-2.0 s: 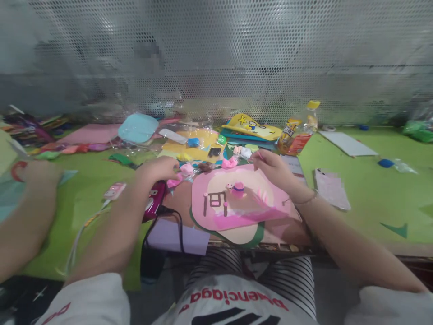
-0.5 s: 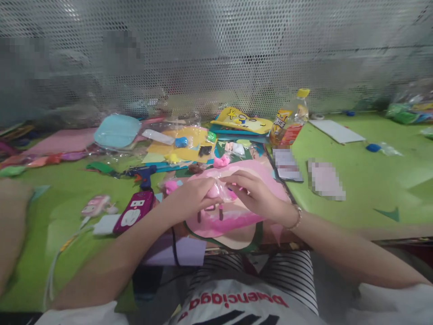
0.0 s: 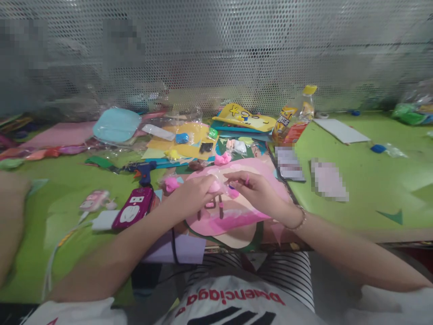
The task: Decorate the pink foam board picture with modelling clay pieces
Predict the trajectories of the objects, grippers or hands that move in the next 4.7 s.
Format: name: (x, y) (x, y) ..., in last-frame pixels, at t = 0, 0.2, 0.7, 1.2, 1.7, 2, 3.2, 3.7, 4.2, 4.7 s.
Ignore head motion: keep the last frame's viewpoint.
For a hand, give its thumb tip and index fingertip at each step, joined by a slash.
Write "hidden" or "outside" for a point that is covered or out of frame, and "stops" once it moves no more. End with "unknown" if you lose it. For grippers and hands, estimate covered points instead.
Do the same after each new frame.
light pink clay in clear bag: (216, 186) (215, 184) (219, 189) (221, 193) stops
thin pink sculpting tool: (246, 181) (244, 184) (245, 183) (243, 183) (240, 186) (238, 189) (237, 198) (242, 190) (246, 191) hidden
left hand: (219, 192)/(211, 193) (220, 191)/(211, 190) (217, 194)/(212, 192) (214, 196)/(213, 196) (217, 198)/(214, 197) (219, 200)/(215, 198) (223, 201)/(213, 201) (223, 203)/(213, 201) (227, 202)/(216, 205) (226, 201)/(215, 202)
right hand: (232, 184)/(223, 180) (230, 186)/(221, 183) (230, 185)/(225, 187) (234, 189)/(230, 193) (231, 192)/(230, 194) (230, 192)/(229, 193) (236, 194)/(232, 199) (233, 191)/(229, 193) (227, 195)/(225, 198) (234, 175)/(236, 180)

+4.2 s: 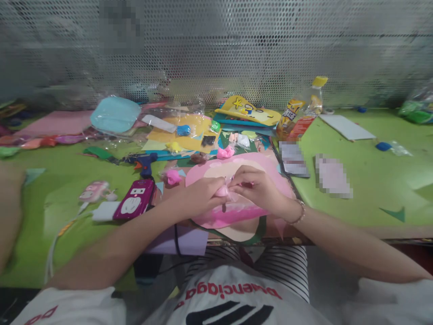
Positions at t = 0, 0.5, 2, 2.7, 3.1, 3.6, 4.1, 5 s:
thin pink sculpting tool: (250, 184) hidden (237, 194) hidden hidden hidden hidden hidden
left hand: (231, 196)/(219, 198) (229, 195)/(218, 195) (201, 170)/(191, 164) stops
right hand: (231, 188)/(229, 191) (239, 168)/(240, 174) (226, 196)/(222, 200) (230, 197)/(218, 195) (232, 199)/(216, 196) (237, 196)/(219, 194) (240, 199)/(218, 196) (239, 200)/(221, 199)

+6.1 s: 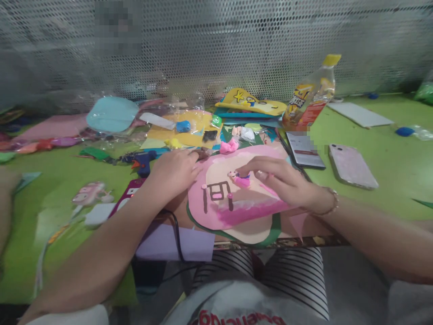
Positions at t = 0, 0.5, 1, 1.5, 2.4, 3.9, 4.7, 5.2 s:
light pink clay in clear bag: hidden hidden (191, 161) (213, 173) (210, 182) (217, 178) (217, 174) (180, 156)
left hand: (200, 167)/(196, 162) (187, 166)/(186, 152) (186, 167)/(187, 159) (218, 180)/(216, 168) (232, 198)/(232, 188) (222, 164)/(223, 168) (183, 162)/(173, 172) (175, 180)/(173, 171)
right hand: (256, 176)/(239, 177) (272, 149)/(257, 159) (263, 154)/(254, 161) (248, 182)/(228, 176) (224, 184)/(214, 175) (228, 168)/(228, 173) (227, 162)/(232, 171) (200, 151)/(196, 145)

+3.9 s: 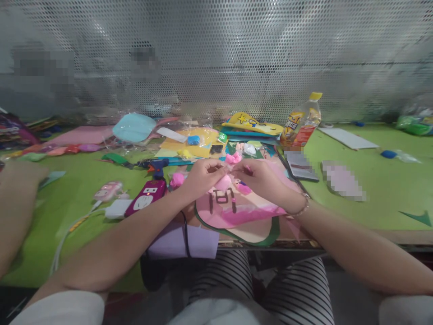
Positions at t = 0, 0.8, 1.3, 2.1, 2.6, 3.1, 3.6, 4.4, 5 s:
light pink clay in clear bag: (224, 181) (224, 178) (192, 164) stops
bright pink clay in clear wrap: (233, 159) (233, 159) (233, 159) (233, 159) (233, 159) (227, 156) (224, 169) (225, 170) (227, 174)
deep pink clay ball in clear bag: (178, 181) (178, 181) (178, 181) (202, 168) (186, 176) (185, 174) stops
left hand: (228, 169)/(229, 173) (195, 167)/(185, 175) (185, 184)/(183, 176) (203, 153)/(201, 158) (183, 162)/(183, 168) (219, 167)/(219, 153) (230, 171)/(227, 166) (230, 169)/(226, 168) (235, 176)/(229, 174)
right hand: (234, 173)/(233, 178) (233, 168)/(237, 176) (209, 159)/(205, 155) (210, 154)/(212, 162) (238, 150)/(242, 153) unknown

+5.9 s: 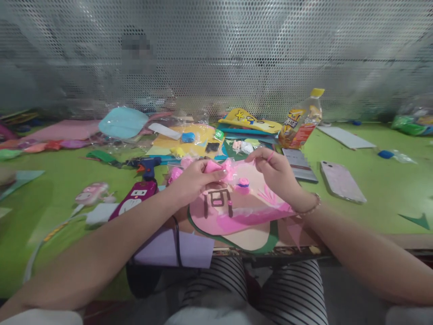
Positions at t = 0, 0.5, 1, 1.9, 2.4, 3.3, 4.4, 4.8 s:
thin pink sculpting tool: (269, 158) (269, 156) (269, 153) (262, 162) (274, 150) (266, 154) (260, 169) (255, 173)
left hand: (229, 172)/(217, 173) (234, 180)/(226, 174) (233, 175)/(224, 170) (228, 171)/(221, 167) (228, 171)/(221, 167) (226, 169)/(220, 163) (232, 176)/(224, 171) (233, 179)/(226, 176)
right hand: (258, 162)/(248, 163) (239, 175)/(249, 186) (253, 165)/(246, 165) (254, 152)/(257, 163) (257, 152)/(275, 170) (249, 158)/(244, 162) (244, 172)/(237, 170) (239, 179)/(235, 178)

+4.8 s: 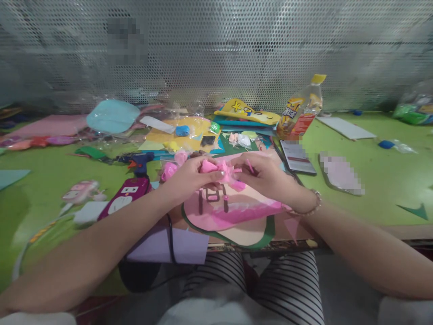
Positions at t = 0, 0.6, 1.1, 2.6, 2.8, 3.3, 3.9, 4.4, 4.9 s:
thin pink sculpting tool: (250, 167) (270, 145) (254, 152) hidden (242, 170) (242, 178) (241, 169) (245, 172) (240, 174)
right hand: (234, 174)/(229, 172) (251, 149)/(253, 149) (251, 166)/(246, 162) (236, 167)/(240, 171) (235, 176)/(240, 181) (238, 183)/(248, 187) (236, 174)/(245, 182) (237, 173)/(228, 176) (235, 180)/(232, 188)

